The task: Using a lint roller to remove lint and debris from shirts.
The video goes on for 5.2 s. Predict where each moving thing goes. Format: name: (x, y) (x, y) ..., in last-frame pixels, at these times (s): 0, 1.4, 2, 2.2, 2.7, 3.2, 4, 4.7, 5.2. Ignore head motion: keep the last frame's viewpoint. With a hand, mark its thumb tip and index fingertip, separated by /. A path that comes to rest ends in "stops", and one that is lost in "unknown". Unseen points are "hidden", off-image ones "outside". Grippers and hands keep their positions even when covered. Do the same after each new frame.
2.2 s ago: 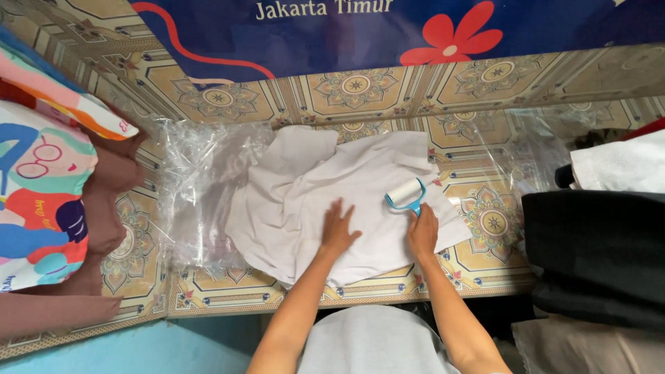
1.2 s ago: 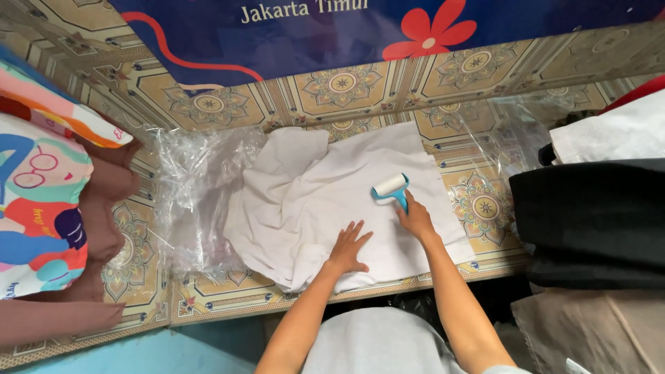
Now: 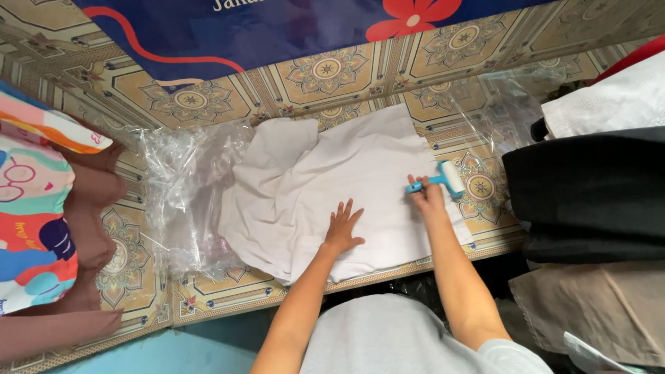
blue lint roller: (443, 180) (382, 217) (381, 215) (389, 204) (389, 208) (335, 216) (327, 200) (347, 174) (379, 183)
white shirt: (335, 195) (335, 195) (335, 195) (335, 195) (335, 195) (335, 195) (341, 201) (349, 191) (349, 191)
left hand: (364, 242)/(361, 210) (365, 242)/(356, 207) (371, 251)/(365, 216) (360, 239)/(356, 219) (353, 237)/(347, 216) (332, 242)/(306, 206) (314, 237)/(311, 230) (311, 218)/(295, 200) (320, 230)/(299, 208)
right hand: (424, 177)/(422, 176) (374, 211)/(366, 211) (373, 216)/(367, 218) (373, 204)/(369, 205) (407, 220)/(406, 211) (356, 216)/(354, 208) (345, 198)/(342, 192) (371, 176)/(372, 167) (400, 181)/(396, 177)

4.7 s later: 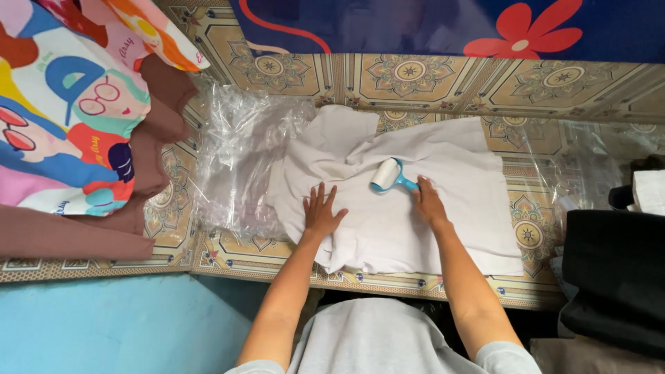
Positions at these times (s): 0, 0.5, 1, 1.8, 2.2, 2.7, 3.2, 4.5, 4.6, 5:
blue lint roller: (392, 177) (421, 195) (356, 195) (345, 199) (371, 200) (301, 194) (315, 202) (359, 232) (400, 234) (371, 232)
left hand: (347, 209)/(335, 187) (351, 223)/(336, 196) (335, 244)/(318, 211) (280, 206)/(280, 200) (263, 194)/(259, 191) (296, 232)/(288, 225) (291, 239)/(287, 231) (322, 241)/(319, 232) (329, 245)/(322, 237) (345, 233)/(346, 223)
right hand: (415, 186)/(417, 177) (444, 200)/(439, 194) (378, 199)/(370, 191) (369, 204)/(361, 192) (398, 199)/(388, 192) (326, 197)/(318, 187) (336, 203)/(328, 193) (388, 233)/(379, 223) (430, 237)/(420, 226) (401, 236)/(391, 225)

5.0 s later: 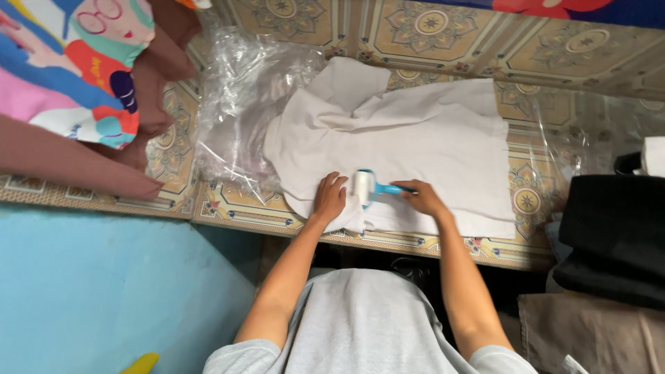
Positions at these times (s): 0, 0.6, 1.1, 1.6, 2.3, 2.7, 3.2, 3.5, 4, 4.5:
blue lint roller: (371, 188) (463, 206) (376, 159) (373, 146) (394, 151) (389, 151) (382, 153) (374, 157) (386, 140) (419, 136)
white shirt: (389, 154) (389, 154) (391, 153) (393, 148) (397, 140) (397, 143) (396, 140) (394, 139) (395, 138) (398, 134)
left hand: (344, 189)/(345, 179) (370, 202)/(355, 193) (357, 211)/(348, 209) (348, 185)/(339, 160) (355, 177)/(346, 177) (339, 183)/(338, 186) (335, 162)/(333, 162) (344, 159)/(342, 149) (341, 180)/(345, 147) (320, 154)/(332, 154)
right hand: (400, 193)/(391, 181) (487, 225)/(484, 211) (386, 187)/(392, 173) (383, 172)/(389, 156) (407, 174)/(410, 162) (407, 175)/(408, 163) (394, 180)/(398, 171) (382, 183)/(389, 180) (378, 173)/(386, 170) (402, 171)/(412, 161)

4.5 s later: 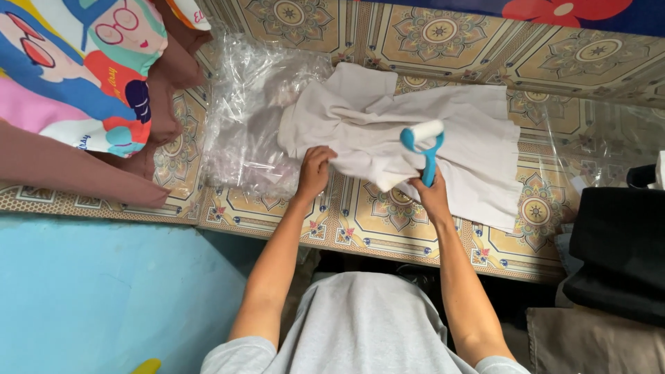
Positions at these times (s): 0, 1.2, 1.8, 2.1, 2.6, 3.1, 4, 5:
blue lint roller: (425, 143) (401, 193) (332, 186) (393, 193) (398, 207) (415, 168) (447, 195) (485, 140)
white shirt: (403, 141) (395, 150) (395, 150) (395, 150) (395, 150) (395, 152) (388, 171) (388, 171)
left hand: (324, 160)/(337, 161) (319, 188)/(314, 166) (301, 175)/(310, 166) (318, 175)/(326, 170) (349, 178)/(357, 171) (355, 187)/(361, 183) (387, 222)/(389, 185) (410, 211)/(417, 183)
right hand: (408, 178)/(418, 169) (419, 197)/(417, 189) (348, 187)/(346, 181) (414, 194)/(409, 187) (416, 210)/(413, 204) (432, 181)/(429, 171) (459, 212)/(461, 211) (483, 154)/(488, 148)

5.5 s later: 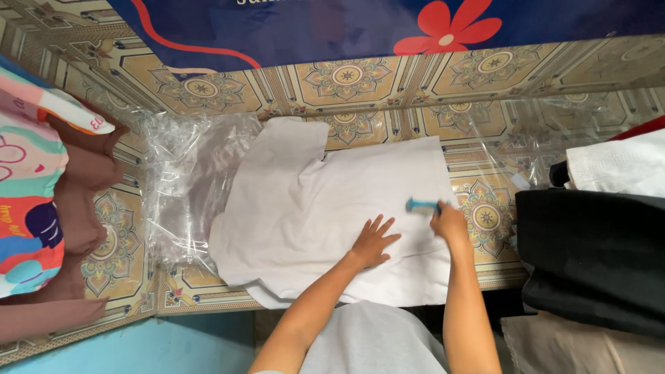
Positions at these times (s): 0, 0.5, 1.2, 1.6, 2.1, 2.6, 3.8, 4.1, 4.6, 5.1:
blue lint roller: (425, 206) (404, 204) (374, 211) (348, 195) (343, 169) (388, 187) (298, 198) (262, 198) (366, 184) (337, 187)
white shirt: (335, 216) (335, 216) (335, 216) (335, 216) (335, 216) (355, 219) (352, 224) stops
left hand: (388, 257)/(400, 236) (358, 232)/(355, 210) (329, 237)/(313, 211) (328, 239)/(301, 202) (304, 221)/(291, 198) (308, 217)/(291, 197) (277, 229)/(257, 213) (251, 239)/(233, 211) (264, 218)/(249, 201) (257, 192)/(251, 195)
right hand: (434, 213)/(438, 203) (414, 217)/(414, 201) (382, 225)/(378, 208) (351, 208)/(352, 197) (361, 197)/(360, 175) (412, 209)/(407, 189) (320, 208)/(309, 194) (288, 204)/(274, 191) (369, 210)/(378, 196) (354, 207)/(358, 201)

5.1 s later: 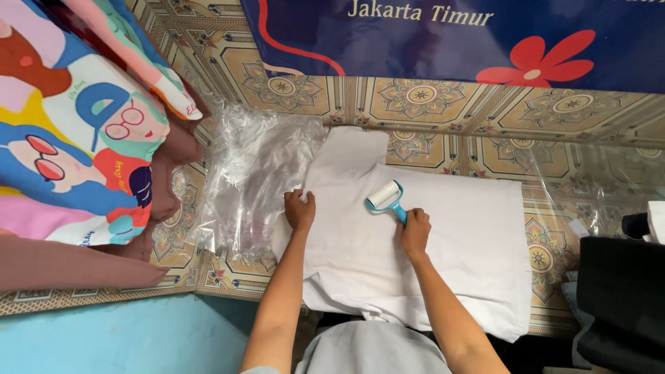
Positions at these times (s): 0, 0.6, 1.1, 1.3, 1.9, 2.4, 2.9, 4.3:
blue lint roller: (388, 201) (392, 201) (392, 234) (385, 223) (375, 203) (372, 218) (353, 202) (395, 268)
white shirt: (401, 237) (408, 250) stops
left hand: (311, 192)/(305, 193) (315, 237)/(309, 241) (342, 239)/(341, 227) (344, 237)/(344, 222) (352, 252)/(357, 233) (335, 237)/(335, 225) (326, 235)/(331, 229) (343, 194)/(342, 192)
right hand: (401, 223)/(406, 218) (409, 220)/(411, 209) (399, 258)/(407, 242) (387, 231)/(391, 216) (375, 225)/(376, 207) (379, 236)/(374, 219) (374, 223)/(363, 205) (425, 273)/(414, 274)

